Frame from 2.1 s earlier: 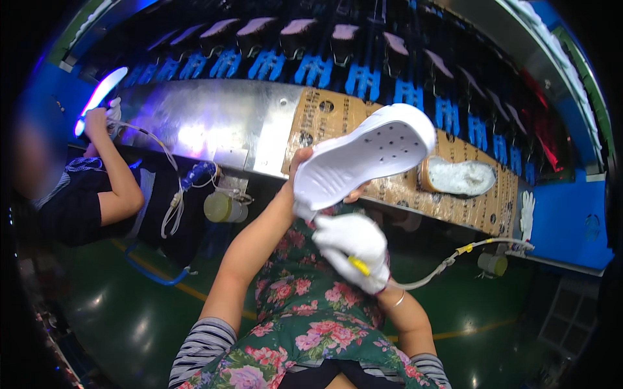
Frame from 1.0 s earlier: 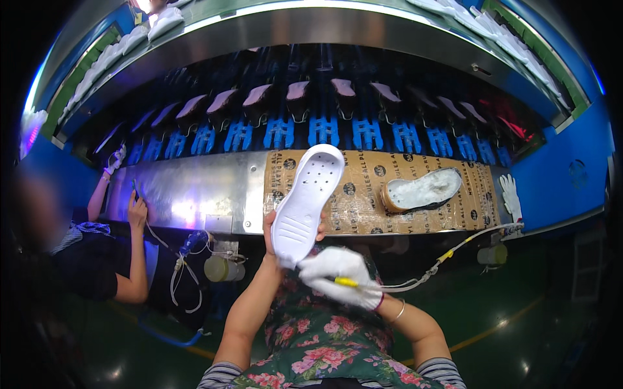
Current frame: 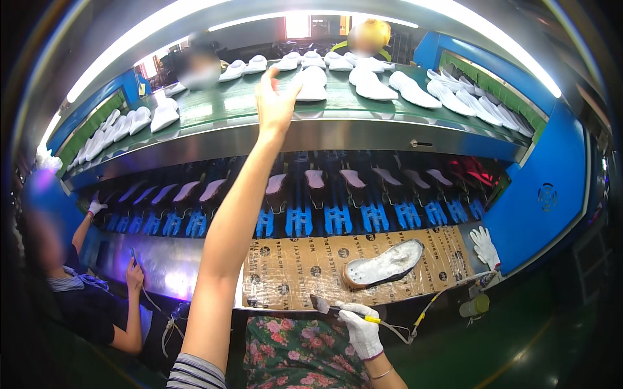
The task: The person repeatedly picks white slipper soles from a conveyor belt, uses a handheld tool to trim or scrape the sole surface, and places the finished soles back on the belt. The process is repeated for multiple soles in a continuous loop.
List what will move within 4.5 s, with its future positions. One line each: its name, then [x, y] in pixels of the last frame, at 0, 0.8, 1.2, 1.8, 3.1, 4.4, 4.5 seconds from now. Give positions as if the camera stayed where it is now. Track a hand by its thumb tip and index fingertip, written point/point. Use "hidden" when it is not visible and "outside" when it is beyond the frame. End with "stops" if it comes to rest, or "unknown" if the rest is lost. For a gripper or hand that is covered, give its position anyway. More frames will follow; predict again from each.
yellow-handled brush with hose: [350, 313] [339, 309] [334, 298] [290, 328] [279, 336] [284, 340] [278, 333]
white slipper sole: [165, 115] [159, 116] [165, 191] [298, 361] [278, 325] [235, 303] [233, 302]
left hand: [301, 82]/[269, 69] [190, 111]/[170, 91] [150, 233]/[134, 230] [280, 341]/[310, 343] [244, 317]/[279, 306] [207, 307]/[254, 295] [206, 306]/[253, 294]
right hand: [341, 314]/[341, 306] [333, 309]/[332, 302] [329, 299]/[329, 288] [284, 336]/[281, 326] [271, 333]/[260, 323] [269, 344]/[259, 336] [269, 341]/[259, 333]

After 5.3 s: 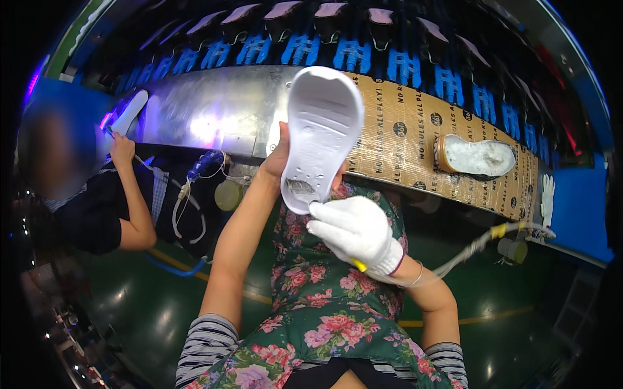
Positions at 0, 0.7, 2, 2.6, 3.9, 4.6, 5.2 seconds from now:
yellow-handled brush with hose: [338, 236] [335, 234] [370, 194] [355, 204] [346, 213] [350, 225] [341, 245]
white slipper sole: [320, 138] [354, 172] [329, 175] [327, 175] [305, 137] [357, 145] [364, 155]
left hand: [265, 121]/[344, 135] [356, 148]/[357, 168] [296, 176]/[337, 163] [296, 181]/[338, 166] [261, 150]/[329, 132] [281, 133]/[358, 140] [282, 134]/[355, 143]
right hand: [321, 235]/[314, 225] [327, 236]/[314, 231] [355, 202]/[355, 185] [340, 202]/[334, 188] [329, 222]/[322, 213] [335, 234]/[327, 225] [326, 251]/[321, 245]

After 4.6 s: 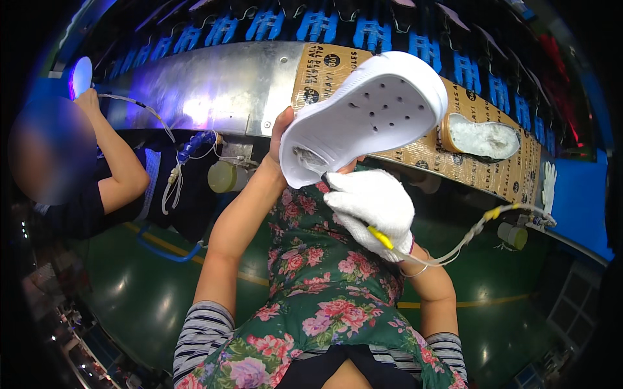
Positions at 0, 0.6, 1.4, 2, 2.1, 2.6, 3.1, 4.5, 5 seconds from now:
yellow-handled brush with hose: [350, 204] [341, 226] [354, 214] [402, 209] [448, 202] [430, 182] [428, 180] [382, 193] [370, 191]
white slipper sole: [358, 119] [366, 129] [350, 103] [351, 94] [362, 67] hidden hidden hidden hidden
white slipper sole: hidden hidden hidden hidden hidden hidden hidden [347, 229] [328, 177]
left hand: [276, 106]/[359, 113] [277, 106]/[355, 116] [283, 96]/[356, 99] [289, 93]/[358, 93] [269, 77]/[369, 66] unknown
right hand: [334, 213]/[325, 204] [325, 232]/[319, 225] [337, 214]/[334, 208] [391, 211]/[394, 200] [431, 208]/[436, 199] [423, 179]/[427, 168] [418, 175]/[422, 163] [368, 202]/[371, 187] [354, 194]/[355, 183]

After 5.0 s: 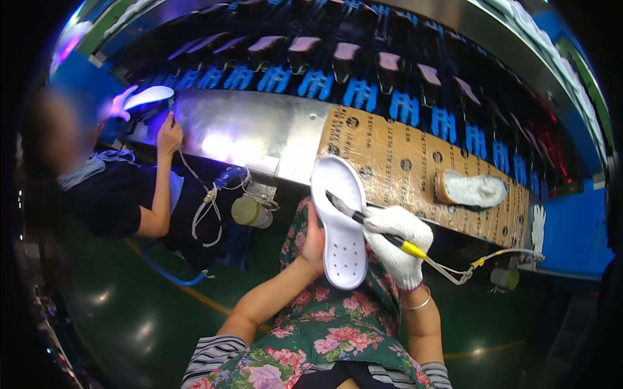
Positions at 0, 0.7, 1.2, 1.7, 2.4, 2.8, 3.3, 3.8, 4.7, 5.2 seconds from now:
yellow-handled brush with hose: [380, 230] [384, 212] [357, 234] [353, 240] [349, 243] [351, 246] [363, 237] [353, 242] [382, 207] [389, 209]
white slipper sole: [341, 222] [349, 219] [343, 206] [330, 195] [323, 176] [318, 164] [336, 164] [368, 178] [326, 178] [354, 195]
left hand: [309, 202]/[355, 202] [317, 197]/[361, 194] [308, 187]/[350, 182] [291, 180]/[350, 183] [283, 169]/[347, 176] [280, 155]/[342, 157] [304, 138]/[365, 157] [355, 148]/[376, 168] [286, 164]/[326, 159] [323, 192]/[358, 187]
right hand: [366, 232]/[368, 223] [366, 219]/[365, 210] [349, 235]/[343, 226] [347, 244]/[344, 235] [340, 246]/[336, 239] [339, 249]/[336, 241] [346, 240]/[344, 233] [345, 245]/[337, 235] [374, 206]/[373, 195] [378, 216]/[381, 204]

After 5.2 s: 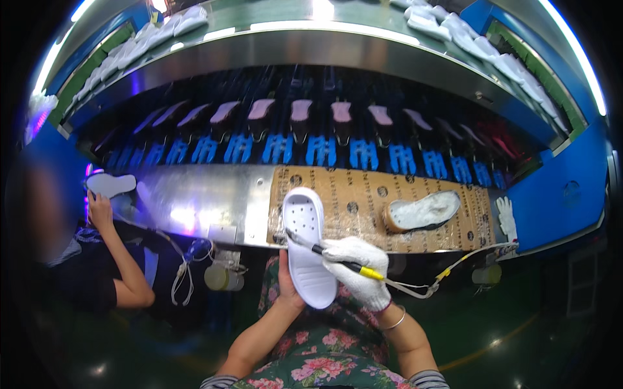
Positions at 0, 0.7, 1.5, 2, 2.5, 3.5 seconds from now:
yellow-handled brush with hose: [336, 257] [322, 277] [319, 273] [308, 301] [312, 285] [311, 289]
white slipper sole: [309, 247] [306, 253] [278, 236] [272, 232] [295, 228] [313, 228]
left hand: [279, 250]/[312, 238] [283, 263]/[314, 250] [253, 241]/[298, 224] [246, 237]/[303, 232] [243, 234]/[302, 226] [257, 223]/[309, 220]
right hand: [328, 265]/[327, 254] [314, 282]/[307, 268] [307, 285]/[304, 275] [303, 304]/[294, 297] [302, 296]/[294, 288] [298, 300]/[292, 293]

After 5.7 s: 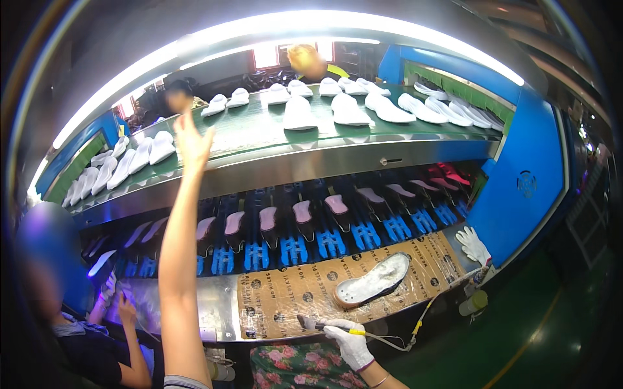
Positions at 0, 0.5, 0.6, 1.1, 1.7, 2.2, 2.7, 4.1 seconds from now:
yellow-handled brush with hose: [334, 328] [331, 324] [333, 321] [294, 349] [283, 349] [285, 354] [272, 370] [278, 385]
white slipper sole: [162, 148] [163, 199] [163, 259] [289, 385] [270, 358] [269, 360] [257, 352] [253, 328]
left hand: [208, 129]/[187, 107] [137, 219]/[128, 222] [141, 265]/[125, 261] [275, 358]/[291, 354] [242, 349]/[280, 334] [243, 353]/[274, 338] [227, 348]/[265, 336] [216, 320]/[272, 321]
right hand: [327, 328]/[324, 321] [324, 326]/[322, 319] [327, 323]/[326, 315] [288, 356]/[284, 349] [278, 357]/[271, 349] [278, 364]/[265, 356] [270, 372]/[259, 367] [273, 387]/[266, 382]

